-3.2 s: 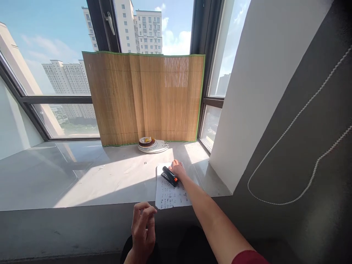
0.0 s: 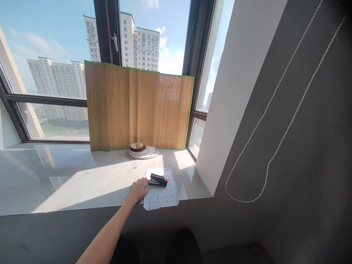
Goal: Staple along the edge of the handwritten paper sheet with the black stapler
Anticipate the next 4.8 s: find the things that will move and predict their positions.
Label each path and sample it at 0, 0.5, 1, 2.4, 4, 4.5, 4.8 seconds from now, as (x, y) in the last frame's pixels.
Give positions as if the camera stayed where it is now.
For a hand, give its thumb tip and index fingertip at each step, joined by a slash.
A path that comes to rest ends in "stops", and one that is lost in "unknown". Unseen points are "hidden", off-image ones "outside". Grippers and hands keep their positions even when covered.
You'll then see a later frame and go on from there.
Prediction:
left hand: (148, 185)/(150, 181) (148, 185)/(150, 181) (148, 185)/(150, 181) (146, 184)/(147, 178) (136, 175)/(144, 173) unknown

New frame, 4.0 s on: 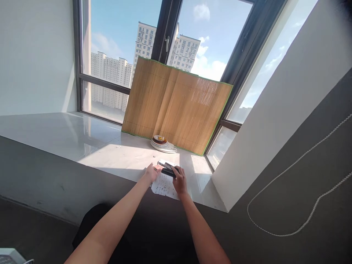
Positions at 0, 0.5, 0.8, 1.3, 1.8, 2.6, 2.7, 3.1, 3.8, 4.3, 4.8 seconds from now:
small strip of staples: (154, 156) (154, 156) (154, 156) (154, 156) (154, 156) hidden hidden hidden hidden hidden (155, 166)
right hand: (175, 176)/(170, 168) (168, 172)/(169, 168) (155, 169)/(152, 168) (194, 164)/(193, 161) (193, 176)/(192, 176) (192, 179)/(191, 180) (192, 179)/(191, 180) (189, 174)/(187, 177) (173, 176)/(177, 177) stops

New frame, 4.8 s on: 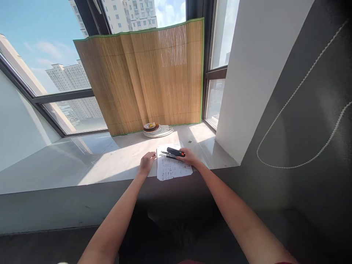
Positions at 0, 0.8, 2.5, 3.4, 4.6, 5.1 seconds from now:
black stapler: (175, 153) (176, 153) (176, 152) (192, 148) stops
handwritten paper sheet: (174, 164) (174, 164) (174, 164) (171, 169) (173, 175) (173, 175)
small strip of staples: (155, 155) (163, 149) hidden hidden hidden hidden
left hand: (155, 157)/(157, 155) (162, 152)/(164, 152) (171, 155)/(170, 152) (181, 158)/(184, 152) (186, 160)/(189, 154) (186, 160)/(189, 154)

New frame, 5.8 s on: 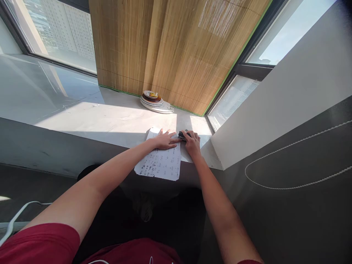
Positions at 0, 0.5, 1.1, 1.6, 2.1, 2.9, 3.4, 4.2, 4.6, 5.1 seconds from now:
black stapler: (184, 136) (183, 135) (188, 135) (187, 134) (188, 134) (188, 134) (188, 134) (171, 135) (180, 141) (184, 144)
handwritten paper sheet: (158, 155) (160, 153) (160, 156) (160, 156) (160, 156) (160, 156) (160, 156) (161, 154) (175, 157) (180, 157)
left hand: (177, 146)/(181, 141) (177, 146)/(180, 141) (177, 145)/(179, 137) (176, 145)/(178, 138) (176, 145)/(178, 138) (175, 144)/(175, 137) (175, 137)/(179, 130) (122, 123)/(122, 118) stops
right hand: (187, 139)/(182, 131) (182, 137)/(179, 133) (191, 137)/(192, 131) (191, 137)/(191, 132) (191, 137)/(191, 132) (191, 138)/(192, 132) (191, 138)/(192, 132) (175, 139)/(175, 132) (180, 144)/(181, 138) (190, 133)/(186, 131)

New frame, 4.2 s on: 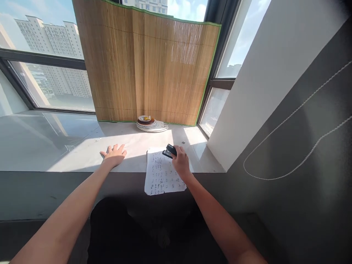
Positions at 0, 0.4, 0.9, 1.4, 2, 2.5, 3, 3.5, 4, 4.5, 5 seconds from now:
black stapler: (171, 152) (180, 156) (185, 157) (185, 157) (185, 157) (185, 157) (173, 152) (172, 154) (171, 154) (172, 155) (176, 151)
handwritten paper sheet: (165, 172) (179, 172) (184, 171) (162, 168) (143, 173) (169, 166) stops
left hand: (124, 151)/(124, 146) (125, 151)/(124, 146) (125, 152)/(124, 147) (125, 152)/(124, 147) (120, 152)/(124, 147) (146, 153)/(151, 152) (161, 159)/(161, 154) (160, 159)/(159, 154) (151, 149)/(155, 151) (154, 153)/(157, 156) (154, 146)/(157, 143)
right hand: (175, 155)/(173, 149) (181, 158)/(180, 152) (187, 145)/(183, 145) (163, 146)/(161, 146) (147, 149)/(143, 145) (170, 145)/(170, 144) (175, 158)/(174, 152) (183, 153)/(179, 150) (184, 155)/(180, 155) (175, 158)/(175, 153) (179, 155)/(174, 149)

